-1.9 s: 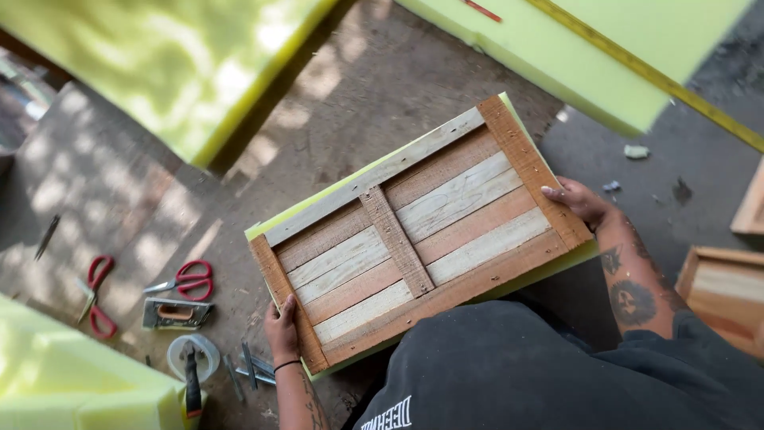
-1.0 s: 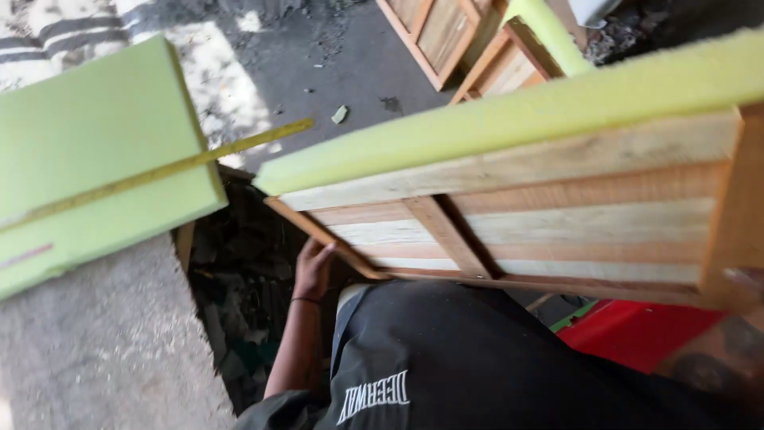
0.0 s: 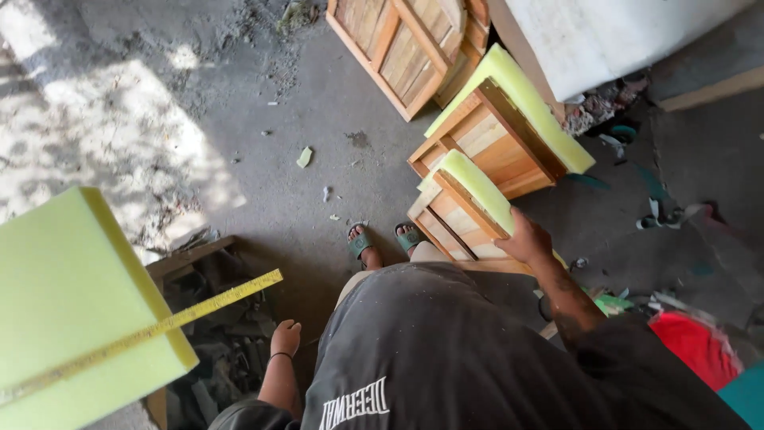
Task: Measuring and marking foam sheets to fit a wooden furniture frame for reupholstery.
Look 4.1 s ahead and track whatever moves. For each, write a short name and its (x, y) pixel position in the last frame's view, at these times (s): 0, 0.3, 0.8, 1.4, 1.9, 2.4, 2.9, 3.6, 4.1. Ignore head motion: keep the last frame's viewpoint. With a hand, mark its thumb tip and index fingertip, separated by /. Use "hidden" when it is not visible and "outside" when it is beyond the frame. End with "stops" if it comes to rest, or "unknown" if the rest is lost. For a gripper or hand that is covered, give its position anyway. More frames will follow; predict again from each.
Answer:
wooden panel with foam backing: (472, 215) (446, 190) (474, 162) (473, 165) (395, 177) (395, 177) (395, 177) (395, 177) hidden
long yellow ruler: (101, 351) (101, 351) (101, 351) (101, 351) (101, 351) (101, 351) (61, 355) outside (105, 410)
left hand: (301, 318)/(296, 316) (340, 320)/(334, 316) (350, 376)/(342, 376) (354, 365)/(344, 358) outside outside outside outside (187, 405)/(195, 425)
right hand: (493, 242)/(508, 209) (465, 205)/(482, 174) (511, 161)/(527, 133) (440, 211)/(435, 196) (385, 262)/(379, 249) (290, 322)/(285, 313) (202, 287)/(184, 280) (86, 286)/(75, 274) (60, 212)/(44, 197)

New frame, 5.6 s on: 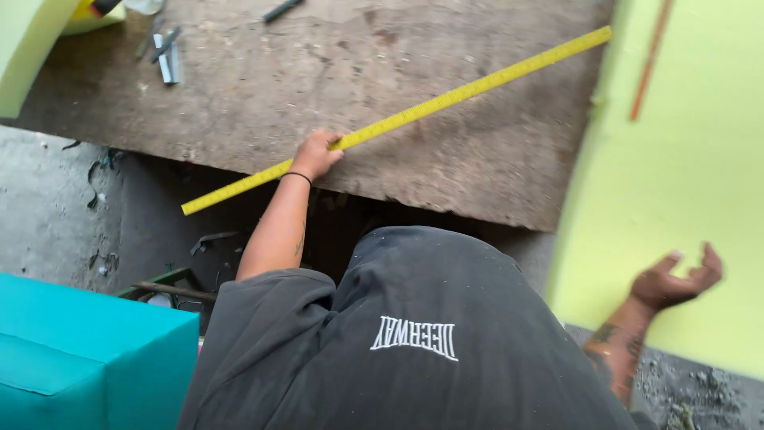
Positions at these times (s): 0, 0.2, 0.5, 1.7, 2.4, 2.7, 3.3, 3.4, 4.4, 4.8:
long yellow ruler: (400, 119) (318, 90) (286, 73) stops
pair of yellow foam strips: (30, 42) (30, 42) (30, 42) outside outside outside (629, 150) (658, 187) (678, 274) (678, 274)
pair of yellow foam strips: hidden hidden outside (256, 1) (259, 35) (266, 2) outside outside hidden hidden
left hand: (343, 154)/(345, 137) (286, 118)/(287, 101) (116, 26)/(129, 31) (190, 71)/(209, 47) (312, 116)/(342, 127) (184, 74)/(183, 60) outside outside (373, 154)/(374, 146) (431, 224)/(436, 219)
right hand: (680, 253)/(709, 244) (668, 214)/(693, 200) (519, 154)/(532, 133) (440, 62)/(421, 69) (394, 84)/(394, 82) (604, 94)/(590, 56) unknown

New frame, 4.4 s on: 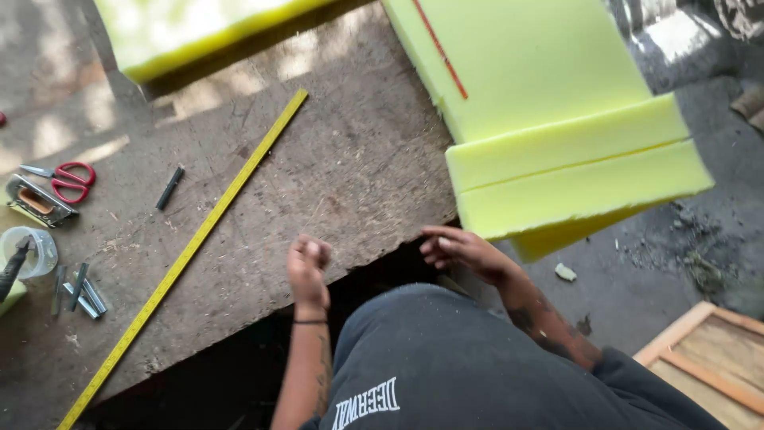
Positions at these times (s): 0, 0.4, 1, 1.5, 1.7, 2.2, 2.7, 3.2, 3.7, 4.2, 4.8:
pair of yellow foam strips: (575, 167) (575, 167) (575, 167) (607, 176) (609, 175) (605, 176) (610, 173) (622, 165) (617, 164) (604, 170) (617, 159)
left hand: (310, 244)/(307, 239) (395, 264)/(395, 258) (457, 230)/(435, 219) (522, 249)/(497, 247) (509, 214)/(472, 216) (512, 192)/(500, 194) (519, 185)/(506, 188) (526, 181)/(515, 186) (528, 209)/(484, 212) (533, 238)/(514, 234) (539, 228)/(523, 230)
right hand: (442, 236)/(427, 227) (636, 234)/(619, 217) (699, 148)/(711, 138) (705, 128)/(685, 123) (704, 111)/(672, 104) (677, 112)/(664, 118) (677, 112)/(664, 120) (696, 100)/(671, 108) (721, 121)/(679, 122) (696, 149)/(688, 143) (728, 127)/(688, 127)

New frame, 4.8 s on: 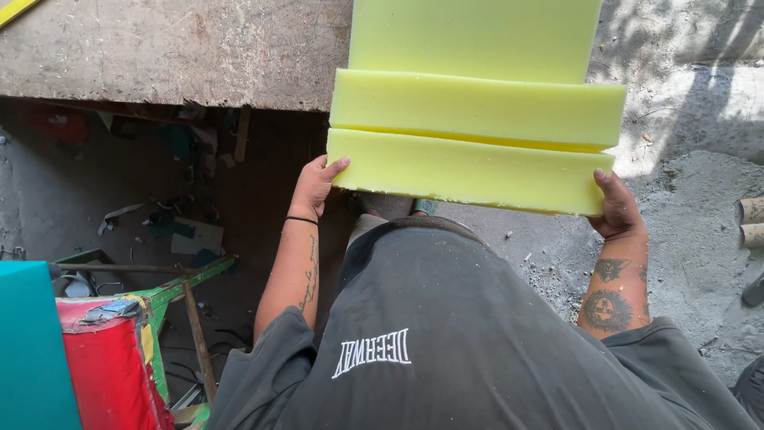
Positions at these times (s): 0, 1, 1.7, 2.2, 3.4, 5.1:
orange hacksaw blade: outside outside outside outside (384, 73) (721, 85)
left hand: (348, 159)/(349, 158) (344, 149)/(313, 132) (433, 177)/(420, 122) (430, 173)/(422, 119) (424, 167)/(418, 117) (344, 121)/(336, 119)
right hand: (596, 171)/(580, 156) (635, 144)/(648, 136) outside outside (412, 81)/(403, 90) (755, 155)/(755, 143)

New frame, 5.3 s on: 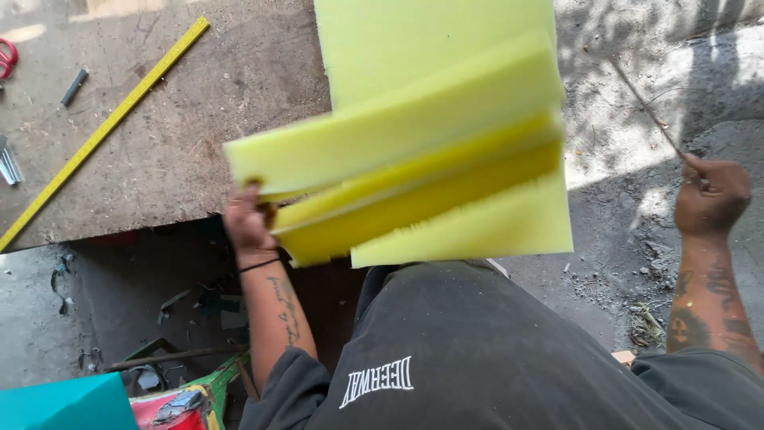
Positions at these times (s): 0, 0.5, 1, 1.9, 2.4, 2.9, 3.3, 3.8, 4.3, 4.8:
pair of yellow foam strips: (400, 155) (128, 88) (128, 117) stops
orange hacksaw blade: (651, 111) (373, 163) (351, 170) (694, 58) (334, 118) (347, 58) (506, 42) (441, 4) outside outside
rectangular yellow foam slab: hidden hidden hidden (456, 211) (465, 209) (309, 282) (329, 82) (407, 72) stops
left hand: (257, 185)/(253, 180) (217, 184)/(202, 206) (365, 192)/(356, 144) (355, 191)/(321, 176) (378, 236)/(375, 232) (245, 361)/(247, 331) (335, 200)/(348, 201) (355, 130)/(363, 113) outside outside
right hand: (687, 153)/(688, 154) (437, 154)/(427, 157) (381, 164)/(378, 171) outside (376, 134)/(387, 115) (395, 82)/(396, 89) (468, 116)/(468, 100) (435, 102)/(444, 59) (395, 13)/outside (405, 4)/outside

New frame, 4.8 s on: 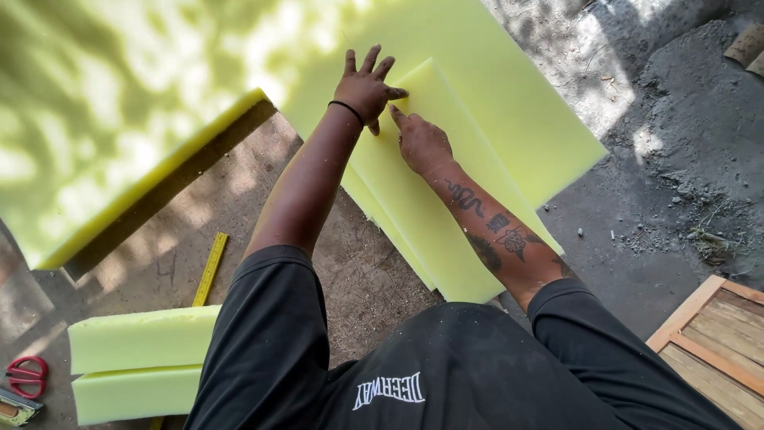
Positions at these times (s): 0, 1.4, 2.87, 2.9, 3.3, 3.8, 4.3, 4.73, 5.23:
pair of yellow foam strips: (149, 364) (149, 364) (149, 364) (149, 364) (149, 364) (148, 370) (124, 378) outside outside
orange hacksaw blade: (389, 105) (452, 196) (662, 183) (661, 179) (516, 255) (379, 293) (376, 286) (395, 272) (391, 250)
rectangular yellow foam slab: (436, 185) (436, 185) (452, 179) (451, 187) (348, 269) (200, 298) (16, 404) outside outside
left hand: (375, 135)/(406, 92) (379, 129)/(408, 81) (473, 302)/(469, 292) (470, 313)/(468, 302) (408, 426)/(384, 407) (284, 356)/(277, 348) outside outside outside
right hand: (402, 133)/(393, 106) (492, 257)/(481, 229) (627, 282)/(646, 262) (627, 282)/(647, 260) (539, 326)/(540, 299) (407, 336)/(400, 316) (395, 334)/(397, 311) (407, 316)/(413, 296) (401, 293)/(409, 274)

